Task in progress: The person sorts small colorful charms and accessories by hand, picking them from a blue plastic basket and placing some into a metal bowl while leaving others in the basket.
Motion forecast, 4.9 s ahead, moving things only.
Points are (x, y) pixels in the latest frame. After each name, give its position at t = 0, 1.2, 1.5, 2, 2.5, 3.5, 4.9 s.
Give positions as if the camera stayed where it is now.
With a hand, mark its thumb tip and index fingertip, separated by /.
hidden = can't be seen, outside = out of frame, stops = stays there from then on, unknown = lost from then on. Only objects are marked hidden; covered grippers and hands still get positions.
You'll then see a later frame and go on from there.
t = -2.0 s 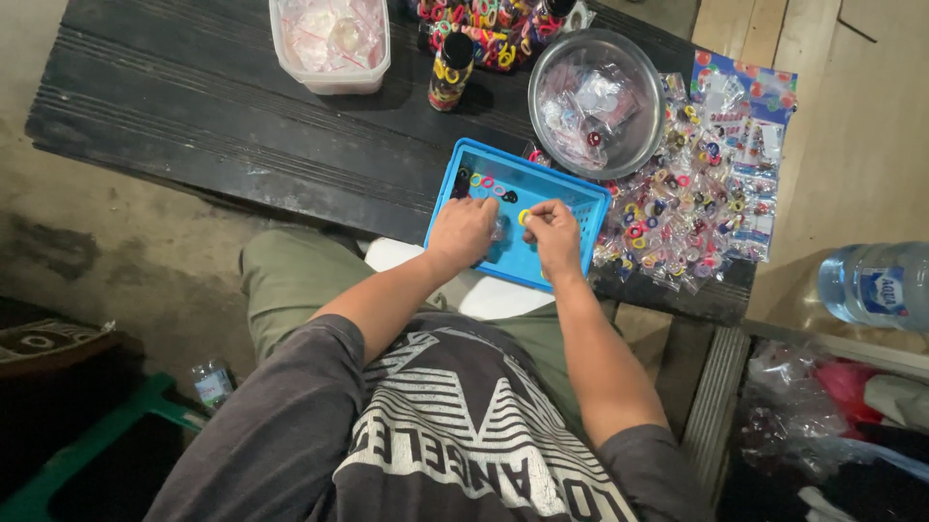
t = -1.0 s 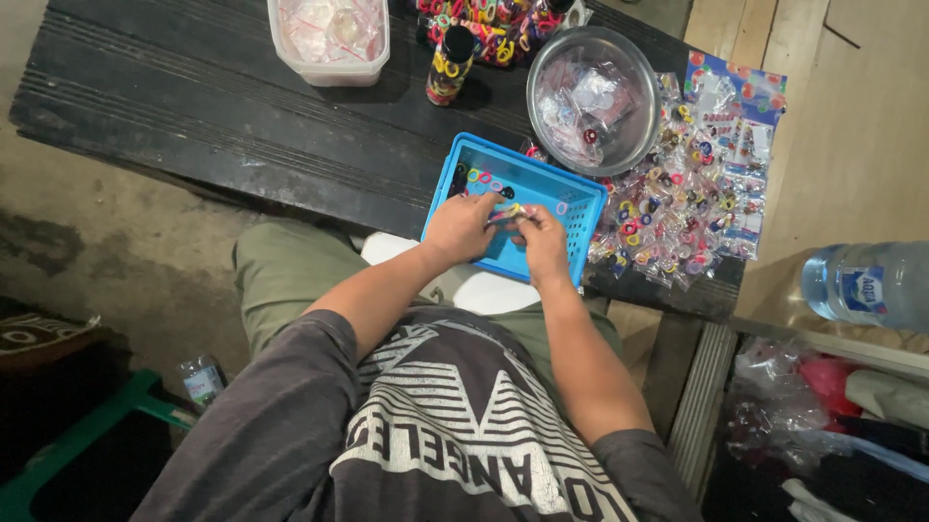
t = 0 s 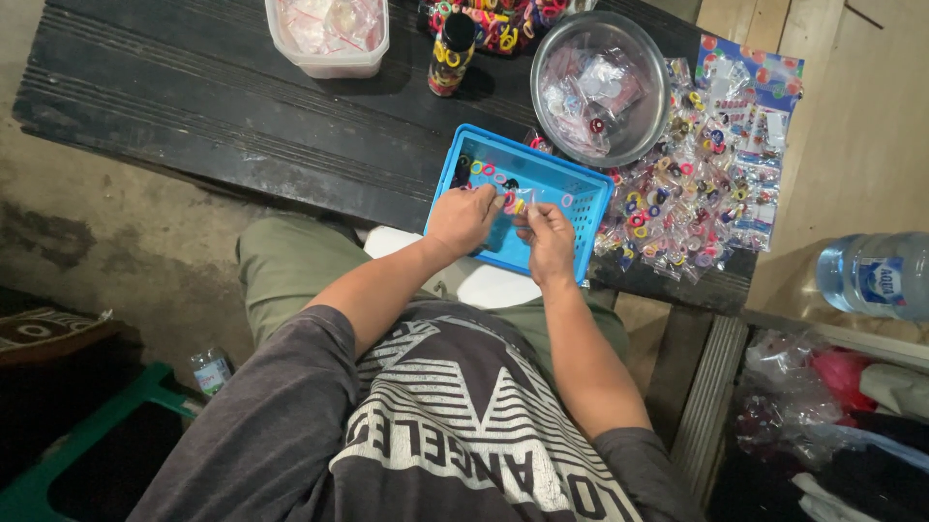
small clear plastic bag: (514, 204) (512, 231) (508, 232) (696, 188) hidden hidden hidden
yellow hair tie: (518, 207) hidden hidden (698, 189) hidden hidden hidden
small clear plastic bag: hidden hidden hidden hidden hidden (597, 118) (507, 225)
left hand: (499, 204)/(488, 205) (513, 239)/(508, 220) (512, 228)/(493, 225) (496, 220)/(496, 202) (489, 221)/(496, 214) (496, 218)/(502, 211) (503, 235)/(515, 195)
right hand: (533, 208)/(528, 210) (514, 231)/(513, 228) (509, 232)/(506, 233) (704, 211)/(710, 208) (664, 191)/(686, 174) (581, 144)/(576, 136) (505, 219)/(500, 230)

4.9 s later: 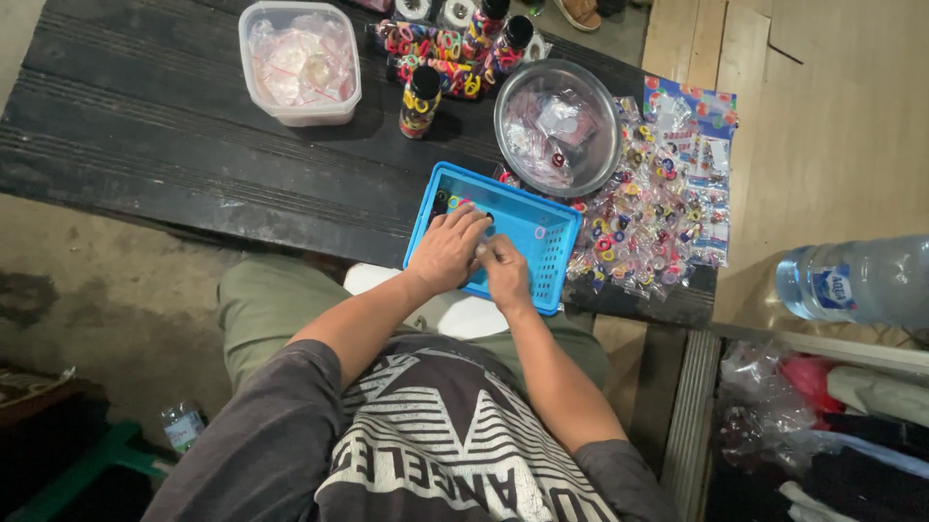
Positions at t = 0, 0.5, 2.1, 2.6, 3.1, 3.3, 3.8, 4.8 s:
small clear plastic bag: (483, 249) (482, 248) (477, 239) (476, 235) (469, 232) (466, 232) (468, 237) (480, 246)
left hand: (481, 259)/(489, 221) (492, 262)/(476, 233) (492, 253)/(473, 226) (491, 252)/(473, 225) (489, 242)/(470, 222) (489, 239)/(468, 222) (490, 244)/(465, 230) (481, 250)/(471, 238)
right hand: (481, 244)/(478, 255) (493, 241)/(484, 252) (682, 363)/(678, 360) unknown

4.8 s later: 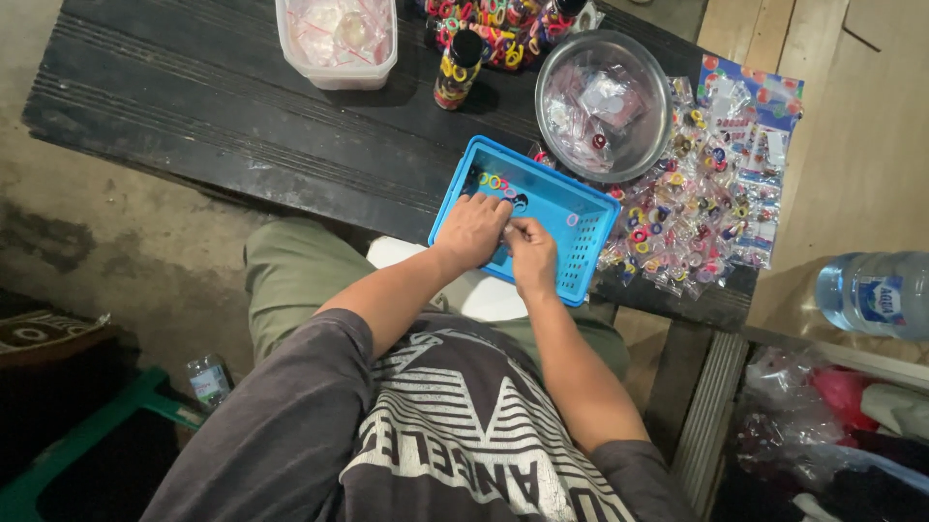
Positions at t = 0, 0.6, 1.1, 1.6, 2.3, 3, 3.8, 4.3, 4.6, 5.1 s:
small clear plastic bag: (508, 229) hidden hidden hidden (478, 207) (482, 209) (484, 213) (497, 226) stops
left hand: (509, 233)/(499, 220) (505, 241)/(497, 234) (505, 243)/(500, 230) (505, 236)/(503, 225) (498, 207)/(487, 189) (499, 217)/(491, 197) (510, 222)/(493, 200) (498, 227)/(491, 214) (498, 230)/(494, 213) (497, 217)/(494, 212)
right hand: (509, 229)/(507, 229) (511, 232)/(503, 240) (516, 239)/(504, 234) (518, 241)/(508, 229) (476, 232)/(469, 234) (497, 214)/(487, 207) (485, 216)/(478, 207) (510, 215)/(511, 211) (523, 223)/(522, 218) (509, 230)/(507, 223)

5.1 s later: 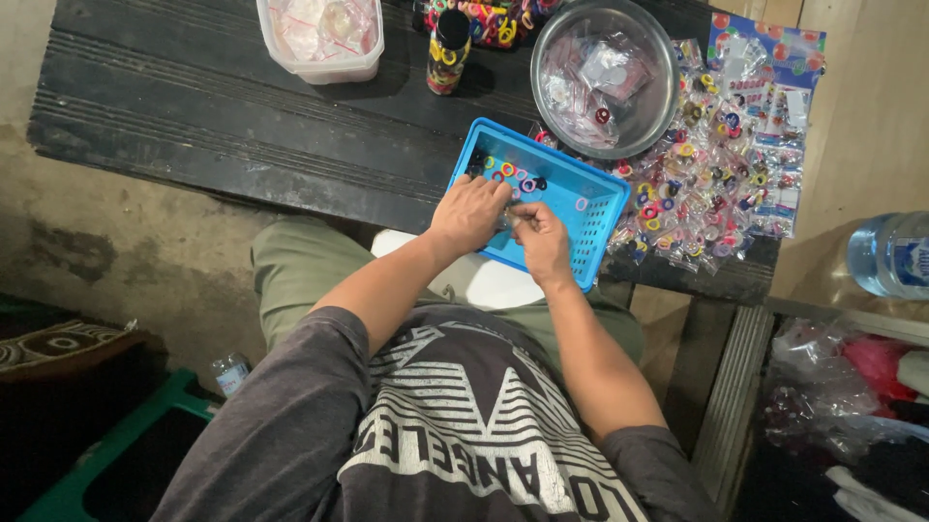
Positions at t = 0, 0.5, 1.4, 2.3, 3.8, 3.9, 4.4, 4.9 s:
small clear plastic bag: (507, 219) (512, 208) (497, 197) (497, 204) (496, 197) (494, 190) (475, 203) (484, 180)
left hand: (502, 208)/(498, 203) (503, 210)/(500, 201) (515, 212)/(495, 186) (514, 217)/(494, 195) (513, 205)/(497, 189) (510, 197)/(496, 183) (496, 161)/(497, 168) (508, 200)/(494, 176)
right hand: (515, 220)/(513, 213) (509, 226)/(496, 221) (524, 214)/(530, 193) (535, 197)/(539, 198) (538, 198)/(530, 195) (519, 207)/(513, 203) (511, 216)/(511, 186) (522, 191)/(522, 190)

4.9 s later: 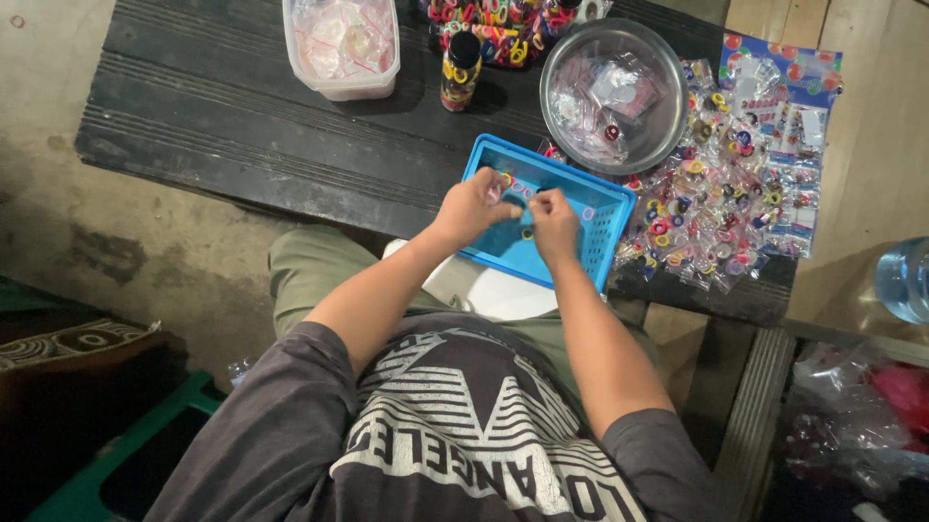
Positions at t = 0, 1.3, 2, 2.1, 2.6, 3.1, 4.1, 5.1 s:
small clear plastic bag: (495, 193) (519, 221) (527, 207) (530, 214) (522, 217) (521, 208) (520, 214) hidden
left hand: (518, 213)/(504, 189) (507, 226)/(518, 190) (498, 220)/(518, 181) (501, 223)/(519, 185) (499, 223)/(517, 201) (498, 216)/(519, 186) (517, 223)/(513, 203) (524, 218)/(516, 196)
right hand: (532, 205)/(532, 203) (519, 222)/(513, 219) (538, 213)/(538, 206) (534, 215)/(535, 207) (522, 224)/(520, 221) (532, 217)/(535, 209) (525, 225)/(523, 218) (646, 162)/(656, 147)

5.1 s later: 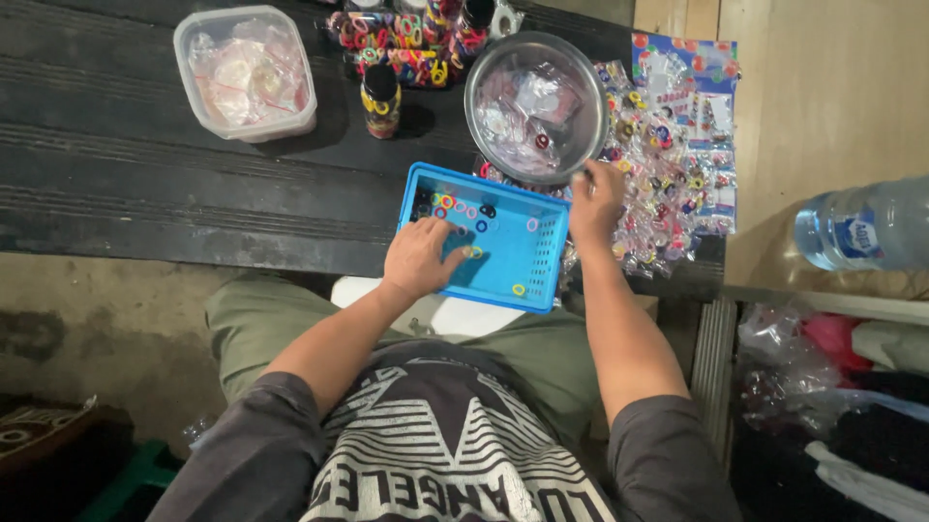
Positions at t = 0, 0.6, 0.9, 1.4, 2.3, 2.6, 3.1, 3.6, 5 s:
small clear plastic bag: hidden hidden hidden (561, 152) (463, 235) (460, 234) (461, 243) (467, 252) (463, 250)
left hand: (465, 253)/(454, 232) (464, 258)/(454, 236) (470, 251)/(454, 233) (468, 256)/(452, 235) (467, 266)/(459, 205) (467, 261)/(460, 210) (467, 255)/(457, 228) (462, 270)/(467, 217) (460, 244)/(450, 242)
right hand: (576, 181)/(583, 166) (568, 146)/(569, 138) (589, 142)/(591, 138) (582, 151)/(588, 157) (465, 238)/(463, 239) (465, 237)/(463, 236) (474, 244)/(464, 252) (469, 249)/(469, 255) (460, 256)/(461, 265)

